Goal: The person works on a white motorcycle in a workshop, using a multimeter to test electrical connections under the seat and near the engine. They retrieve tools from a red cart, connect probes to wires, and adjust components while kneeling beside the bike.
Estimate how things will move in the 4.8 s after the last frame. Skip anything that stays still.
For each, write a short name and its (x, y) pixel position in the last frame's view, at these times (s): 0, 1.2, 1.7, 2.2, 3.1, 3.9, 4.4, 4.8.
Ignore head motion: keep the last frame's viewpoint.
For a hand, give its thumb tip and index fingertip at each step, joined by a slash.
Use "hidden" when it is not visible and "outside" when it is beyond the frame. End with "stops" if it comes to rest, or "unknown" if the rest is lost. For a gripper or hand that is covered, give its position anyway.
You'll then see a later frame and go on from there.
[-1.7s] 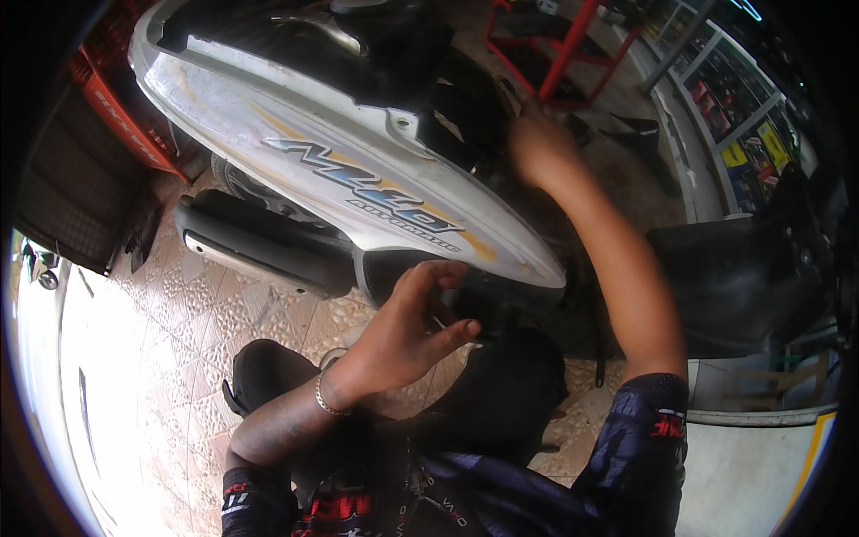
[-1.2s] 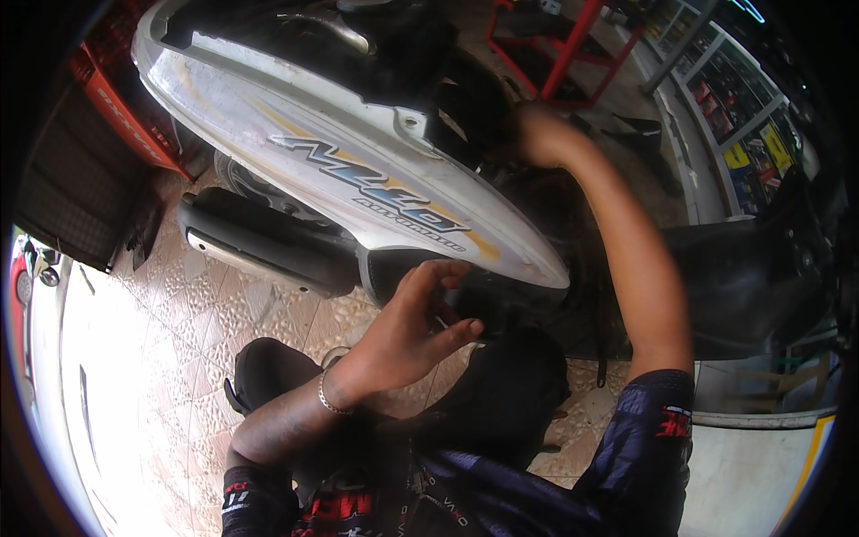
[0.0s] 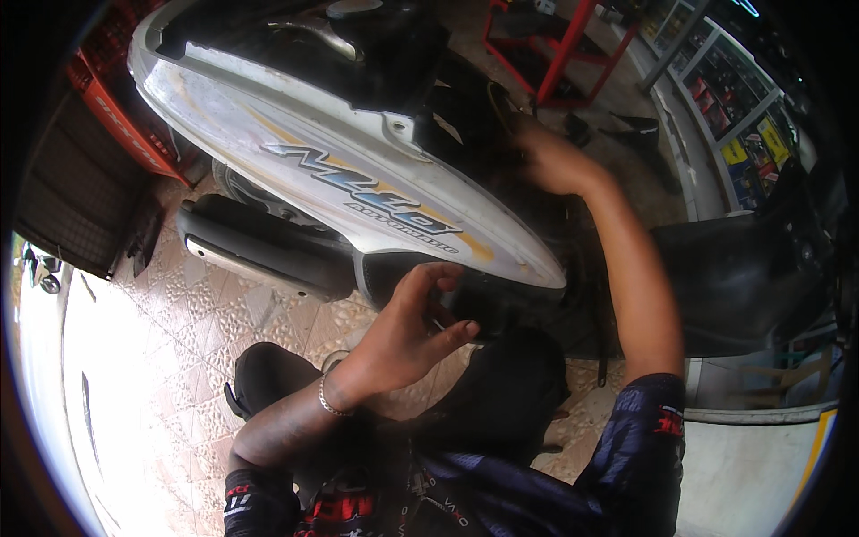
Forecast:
left hand: (470, 332)/(456, 274) (465, 327)/(450, 271) (463, 326)/(449, 271) (461, 325)/(449, 271) (454, 319)/(444, 266) (437, 311)/(427, 260) (439, 305)/(427, 252) (439, 304)/(425, 248)
right hand: (492, 173)/(488, 153) (488, 171)/(486, 144) (516, 158)/(516, 153) (526, 163)/(518, 152) (581, 329)/(594, 317) (564, 233)/(569, 219) (835, 240)/(840, 250) unknown

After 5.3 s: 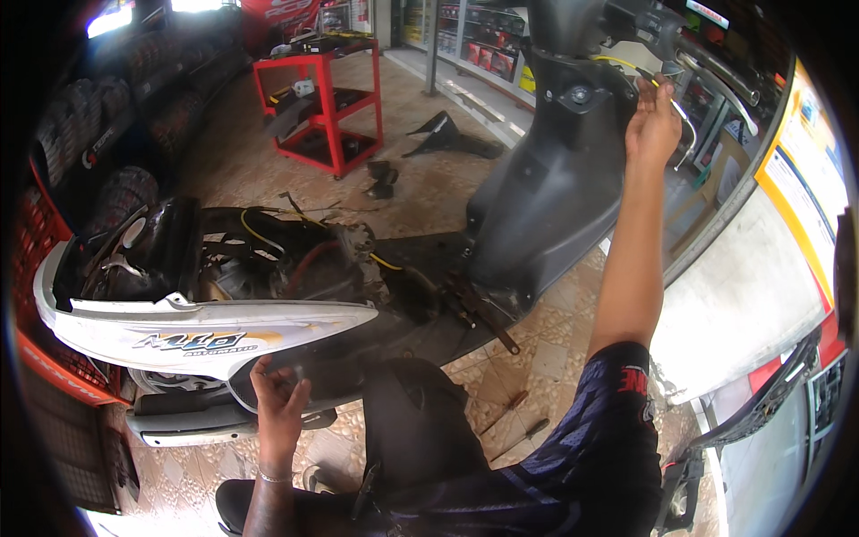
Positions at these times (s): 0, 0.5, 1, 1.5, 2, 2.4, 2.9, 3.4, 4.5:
yellow cable: (628, 64) (609, 62) (611, 51) (487, 52) (257, 242) (257, 242) (271, 220) (282, 201) (297, 170)
left hand: (302, 385)/(271, 355) (306, 385)/(272, 358) (309, 388)/(272, 361) (318, 400)/(277, 371) (327, 403)/(296, 384) (316, 410)/(287, 395) (315, 420)/(294, 410) (312, 426)/(289, 411) (193, 490)/(180, 474)
right hand: (670, 88)/(658, 80) (627, 57)/(631, 62) (613, 46)/(633, 63) (638, 54)/(655, 64) (607, 108)/(630, 104) (274, 214)/(267, 200) (265, 244)/(266, 234) (274, 245)/(275, 238) (448, 298)/(456, 306)

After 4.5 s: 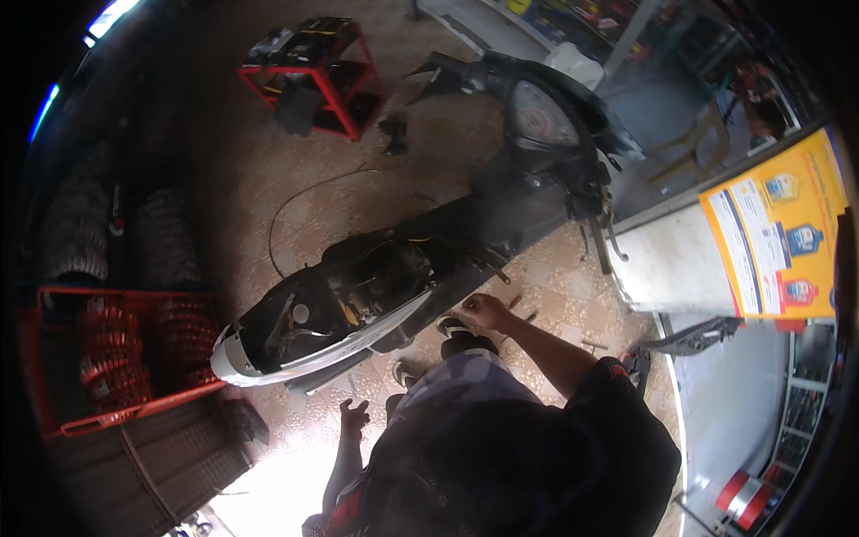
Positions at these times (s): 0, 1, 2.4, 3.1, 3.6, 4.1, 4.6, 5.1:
left hand: (367, 403)/(351, 400) (354, 480)/(351, 478) (203, 382)/(202, 378) (178, 265)/(180, 263) (191, 178)/(194, 177) (195, 150)/(196, 152) (208, 119)/(205, 122) (213, 108)/(208, 110)
right hand: (462, 309)/(466, 306) (267, 382)/(265, 370) (227, 293)/(236, 288) (232, 185)/(243, 185) (202, 97)/(211, 95) (282, 42)/(290, 42) (275, 37)/(273, 40) (269, 51)/(277, 49)

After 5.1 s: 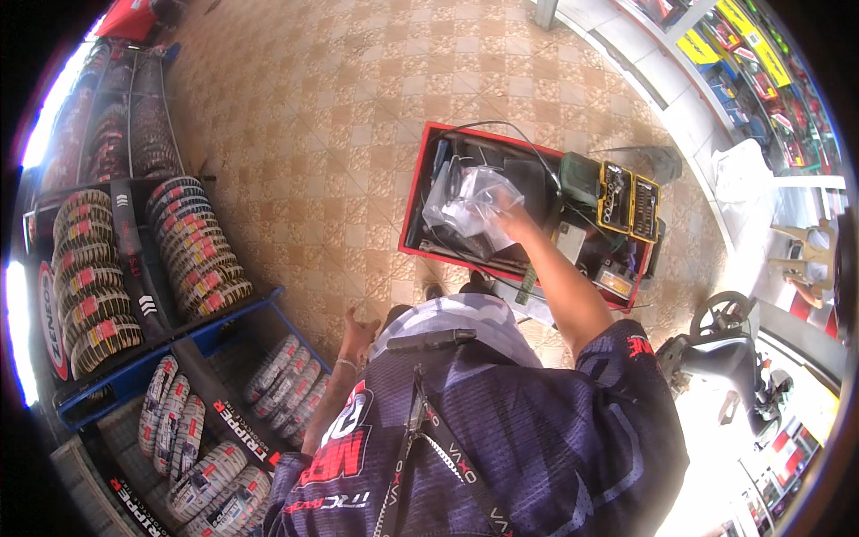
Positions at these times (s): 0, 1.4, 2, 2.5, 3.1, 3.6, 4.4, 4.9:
clear plastic bag: (472, 204) (500, 213) (472, 238) (497, 242) (500, 223) (486, 233) (461, 202) (470, 213)
black throttle grip assembly: hidden hidden (493, 259) (516, 258) (600, 278) (594, 275) (520, 208) (544, 273)
white paper slip: hidden hidden (449, 228) (479, 213) (487, 220) (471, 225) hidden hidden
left hand: (378, 321)/(353, 309) (378, 318)/(352, 308) (397, 236)/(414, 229) (426, 231)/(439, 223) (435, 213)/(449, 209) (432, 204)/(443, 197) (411, 208)/(419, 184) (409, 196)/(422, 178)
right hand: (480, 212)/(480, 193) (501, 235)/(491, 219) (468, 258)/(463, 234) (521, 271)/(518, 241) (615, 299)/(615, 259) (608, 335)/(610, 296) (501, 218)/(531, 199) (538, 288)/(556, 268)

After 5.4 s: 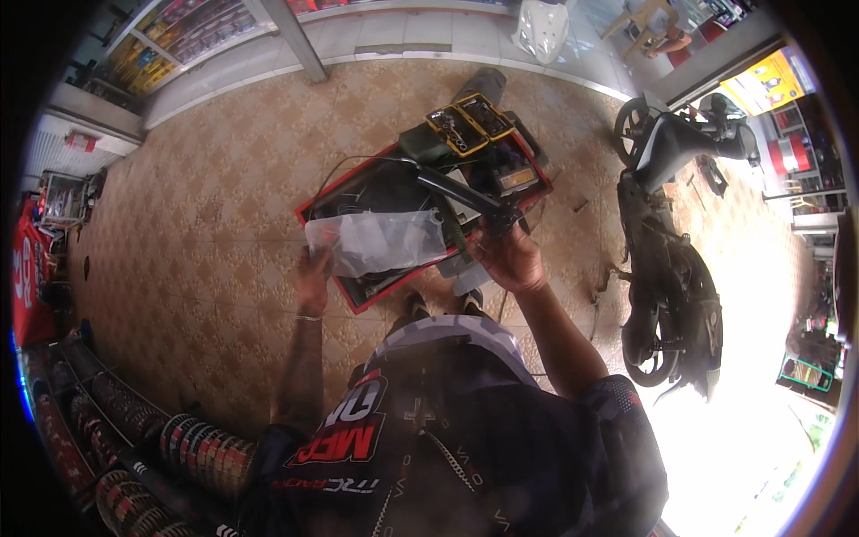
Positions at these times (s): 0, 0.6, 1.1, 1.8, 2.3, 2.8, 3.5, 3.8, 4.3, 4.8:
clear plastic bag: (376, 242) (375, 244) (366, 248) (353, 233) (347, 245) (326, 244) (323, 225) (331, 188) (364, 197) (365, 203)
black throttle grip assembly: (470, 197) (462, 194) (419, 222) (400, 190) (375, 212) (394, 181) (446, 197) (472, 195) (449, 227) (397, 232)
red plastic ring: (329, 232) (326, 231) (325, 234) (342, 240) (355, 245) stops
left hand: (324, 255)/(318, 242) (324, 248)/(318, 243) (322, 243)/(318, 241) (303, 242)/(298, 239) (310, 243)/(305, 239) (295, 238)/(289, 232) (282, 225)/(276, 221) (276, 201)/(266, 198) (337, 229)/(325, 226) (341, 235)/(309, 228)
right hand: (520, 225)/(493, 211) (518, 216)/(484, 207) (455, 229)/(447, 222) (427, 197)/(420, 186) (391, 219)/(389, 207) (419, 200)/(413, 176) (477, 224)/(472, 197) (496, 215)/(492, 183) (475, 251)/(472, 225) (405, 256)/(407, 230)

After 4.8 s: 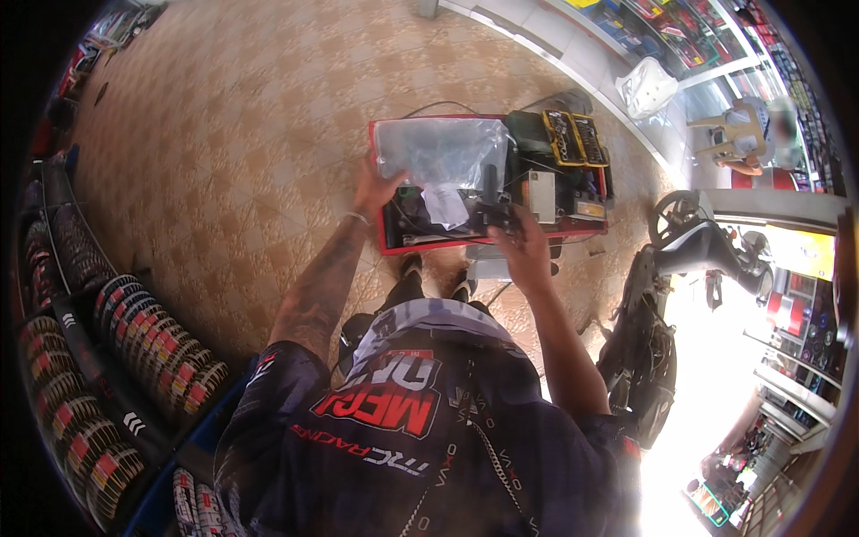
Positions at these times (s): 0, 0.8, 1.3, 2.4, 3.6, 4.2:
black throttle grip assembly: (493, 201) (372, 205) (373, 220) (368, 224) (409, 191) (509, 241)
left hand: (402, 169)/(373, 146) (362, 212)/(375, 206) (365, 225)/(376, 223) (363, 229)/(373, 228) (389, 216)/(409, 203) (486, 257)/(502, 251)
right hand: (491, 228)/(501, 205) (379, 241)/(374, 208) (465, 220)/(461, 214) (447, 204)/(447, 197) (406, 192)/(406, 189) (516, 240)/(500, 229)

